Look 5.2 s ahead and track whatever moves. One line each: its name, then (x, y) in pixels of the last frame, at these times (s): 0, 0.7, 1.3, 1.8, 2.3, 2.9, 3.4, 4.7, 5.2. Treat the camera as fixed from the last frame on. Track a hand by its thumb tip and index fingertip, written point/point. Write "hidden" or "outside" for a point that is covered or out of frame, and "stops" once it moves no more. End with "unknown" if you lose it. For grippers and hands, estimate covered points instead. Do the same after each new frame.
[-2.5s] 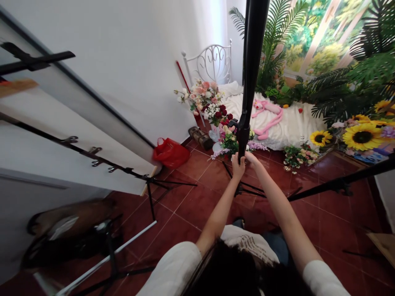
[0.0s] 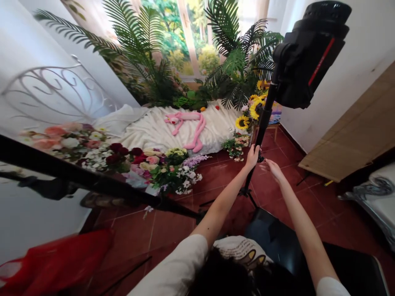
stand with black red-striped studio light: (265, 117) (266, 118) (265, 118) (266, 117) (266, 116) (266, 117) (267, 113) (261, 134) (262, 134)
right hand: (265, 159)/(264, 161) (263, 154)/(262, 161) (260, 155)/(263, 159) (259, 161)/(261, 160) (256, 161)/(259, 154) (263, 151)/(271, 136) (256, 116)/(259, 115) (249, 140)/(253, 141) (250, 140)/(254, 140)

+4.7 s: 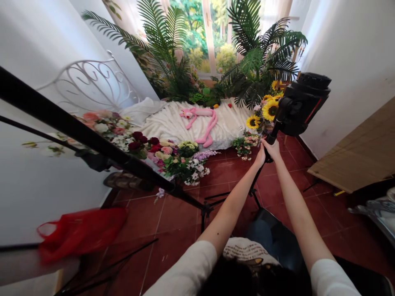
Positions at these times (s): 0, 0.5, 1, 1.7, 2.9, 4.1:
right hand: (261, 139)/(264, 140) (261, 139)/(264, 140) (262, 140)/(265, 138) (270, 163)/(269, 159) (272, 154)/(272, 158) (269, 162)/(269, 158)

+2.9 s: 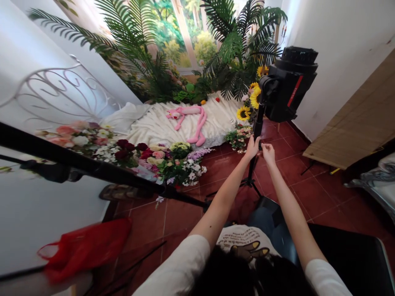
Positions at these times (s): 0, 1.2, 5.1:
black light stand with reflector lamp: (114, 174) (114, 174) (136, 154)
stand with black red-striped studio light: (259, 123) (259, 124) (246, 140)
right hand: (262, 141)/(263, 146) (260, 149)/(260, 146) (161, 177)/(165, 180)

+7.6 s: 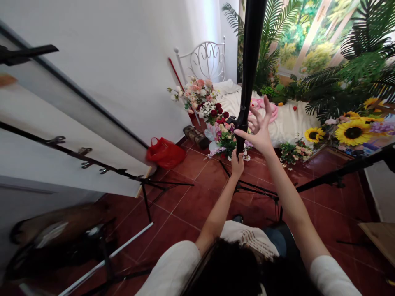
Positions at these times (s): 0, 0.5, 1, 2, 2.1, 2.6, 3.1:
black light stand with reflector lamp: (243, 122) (244, 120) (242, 133) (242, 139) stops
left hand: (240, 153)/(242, 152) (240, 153)/(242, 151) (229, 151)/(240, 149) (237, 155)/(240, 151) stops
right hand: (238, 133)/(257, 98) (228, 120)/(229, 115) (231, 133)/(234, 131) (236, 148)/(237, 140) (244, 150)/(239, 144) (246, 154)/(241, 149) (244, 142)/(240, 149)

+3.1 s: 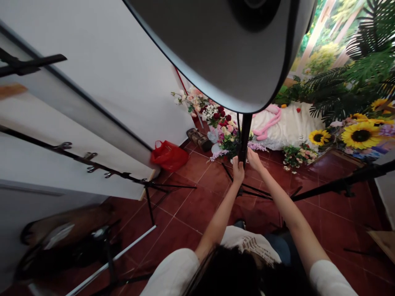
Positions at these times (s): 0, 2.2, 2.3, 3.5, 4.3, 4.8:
black light stand with reflector lamp: (244, 146) (243, 148) (243, 149) (239, 133) stops
stand with black red-striped studio light: (354, 179) (354, 179) (354, 179) (385, 169) (388, 169) (390, 170)
left hand: (240, 162)/(242, 158) (241, 162)/(242, 158) (240, 162)/(241, 158) (354, 175)/(352, 177) (352, 174)/(349, 180) (355, 174)/(350, 181)
right hand: (247, 148)/(243, 154) (253, 152)/(251, 161) (259, 156)/(256, 164) (336, 194)/(330, 192) (350, 188)/(352, 199) (350, 190)/(359, 199)

